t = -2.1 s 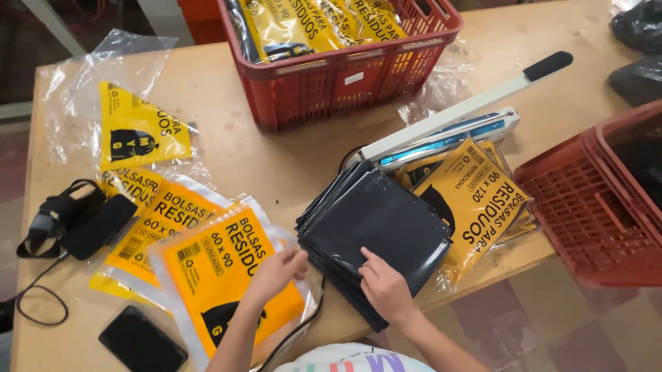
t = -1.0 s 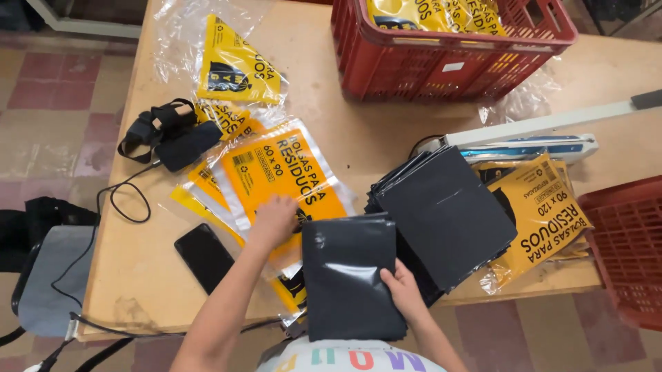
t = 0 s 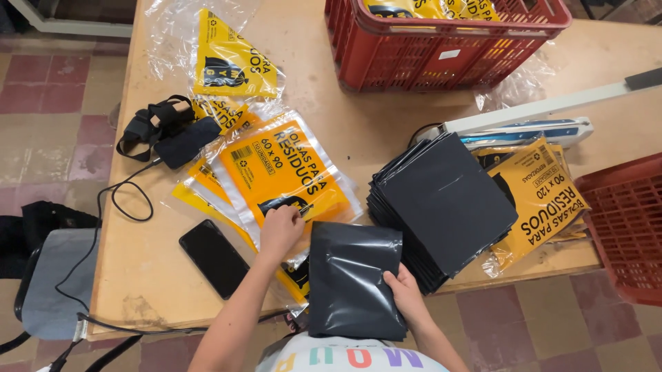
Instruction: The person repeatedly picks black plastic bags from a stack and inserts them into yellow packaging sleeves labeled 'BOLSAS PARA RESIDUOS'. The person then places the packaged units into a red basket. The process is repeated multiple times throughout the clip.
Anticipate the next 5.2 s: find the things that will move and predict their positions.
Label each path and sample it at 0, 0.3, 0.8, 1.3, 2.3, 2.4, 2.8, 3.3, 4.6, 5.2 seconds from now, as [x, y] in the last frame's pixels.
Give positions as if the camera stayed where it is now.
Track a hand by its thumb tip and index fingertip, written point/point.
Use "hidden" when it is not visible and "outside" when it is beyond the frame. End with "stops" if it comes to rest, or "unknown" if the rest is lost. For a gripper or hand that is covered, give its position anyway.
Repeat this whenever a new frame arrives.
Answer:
folded black plastic bag: [356, 280] [345, 279] [323, 265] [323, 261] [426, 19] hidden hidden hidden hidden hidden
yellow 60x90 packaging sleeve: [281, 181] [285, 180] [282, 183] [300, 218] outside outside outside stops
folded black plastic bag: [448, 204] [448, 204] [448, 204] [448, 204] [448, 204] [448, 204] [448, 204] [420, 202] [381, 262] [346, 276]
yellow 60x90 packaging sleeve: hidden hidden hidden [324, 213] [324, 213] [324, 213] [324, 213] [304, 177] [296, 182] [294, 174]
left hand: [298, 217]/[299, 226] [303, 218]/[300, 221] [295, 223]/[297, 222] [282, 297]/[281, 284] outside outside [355, 200]/[346, 189] [328, 172]/[329, 177] [305, 211]/[300, 221] [301, 215]/[302, 218]
right hand: [384, 271]/[377, 259] [370, 263]/[363, 247] [345, 207]/[348, 208] [368, 245]/[358, 251] [402, 235]/[408, 221] [394, 248]/[405, 223] [421, 233]/[421, 222] [403, 234]/[400, 235] [410, 254]/[406, 232] [378, 264]/[377, 241]

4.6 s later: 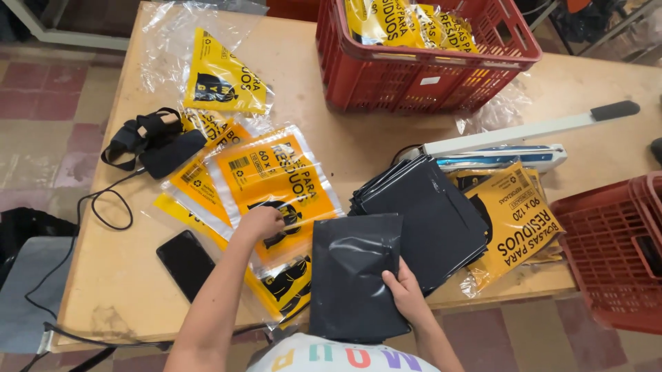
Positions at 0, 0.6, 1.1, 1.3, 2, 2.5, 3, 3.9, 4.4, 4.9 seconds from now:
folded black plastic bag: [357, 277] [322, 290] [303, 279] [301, 272] [303, 276] [339, 222] hidden hidden hidden hidden
yellow 60x90 packaging sleeve: [276, 194] [275, 187] [273, 186] [274, 183] [294, 244] [323, 200] [442, 8] [451, 33] stops
folded black plastic bag: [426, 222] [426, 222] [426, 222] [426, 222] [426, 222] [426, 222] [426, 222] [380, 252] [363, 274] [334, 284]
yellow 60x90 packaging sleeve: hidden hidden hidden hidden [273, 170] [273, 170] [273, 170] [273, 170] [275, 190] [278, 186]
left hand: [284, 224]/[278, 233] [279, 227]/[281, 231] [280, 228]/[284, 225] [255, 235]/[255, 226] [253, 303]/[255, 287] [293, 184]/[315, 178] [496, 10]/[496, 21] [360, 232]/[363, 229] [291, 241]/[288, 239] [287, 221]/[286, 231]
right hand: [384, 269]/[381, 247] [352, 278]/[353, 255] [330, 246]/[333, 233] [326, 211]/[328, 216] [348, 263]/[347, 274] [423, 234]/[402, 232] [387, 264]/[390, 244] [396, 253]/[410, 222] [401, 264]/[398, 247] [370, 278]/[366, 265]

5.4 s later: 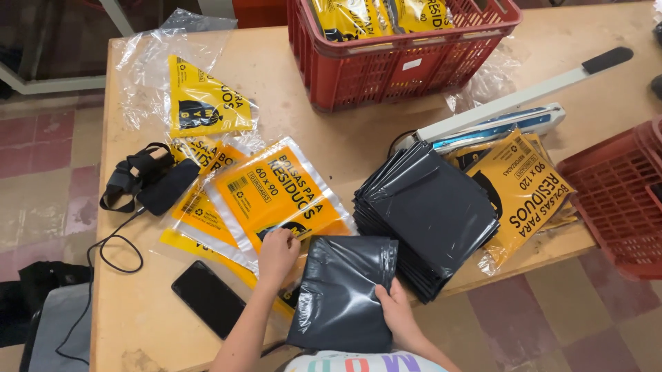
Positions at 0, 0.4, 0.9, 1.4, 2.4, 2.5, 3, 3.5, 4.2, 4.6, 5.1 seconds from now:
folded black plastic bag: [343, 292] [320, 291] [314, 283] [308, 275] hidden hidden hidden hidden hidden hidden hidden
yellow 60x90 packaging sleeve: [277, 202] [278, 202] [279, 220] [301, 248] [443, 9] stops
folded black plastic bag: [431, 211] [431, 211] [431, 211] [431, 211] [431, 211] [431, 211] [416, 220] [385, 281] [381, 275] [360, 292] [368, 293]
yellow 60x90 packaging sleeve: hidden hidden hidden [301, 233] [301, 233] [301, 233] [301, 233] [301, 233] [281, 204] stops
left hand: [294, 238]/[295, 246] [304, 234]/[304, 235] [261, 291]/[256, 279] [277, 293]/[260, 281] [419, 132]/[403, 136] [403, 158]/[386, 163] [374, 209]/[362, 204] [337, 234]/[342, 252] [314, 256]/[308, 257] [304, 242]/[304, 251] [311, 252]/[309, 257]
right hand: [377, 284]/[373, 268] [337, 258]/[336, 251] [342, 232]/[342, 243] [349, 239]/[342, 252] [415, 247]/[414, 233] [420, 242]/[416, 235] [393, 278]/[388, 269] [401, 262]/[405, 262] [414, 259]/[406, 249] [391, 272]/[383, 264] [402, 282]/[398, 268]

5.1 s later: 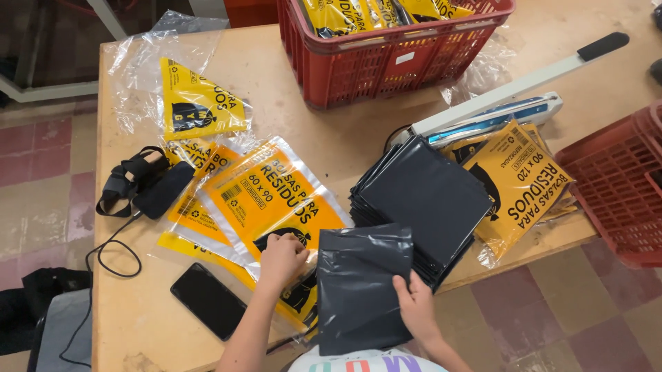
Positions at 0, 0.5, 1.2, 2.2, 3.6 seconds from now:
folded black plastic bag: [364, 289] [356, 296] [365, 298] [358, 298] [325, 287]
left hand: [305, 249]/[304, 255] [299, 240]/[301, 250] [302, 245]/[303, 256] [302, 250]/[302, 255] [301, 245]/[299, 241]
right hand: [397, 276]/[393, 262] [386, 277]/[380, 269] [397, 282]/[390, 271] [388, 286]/[382, 275] [341, 262]/[337, 257]

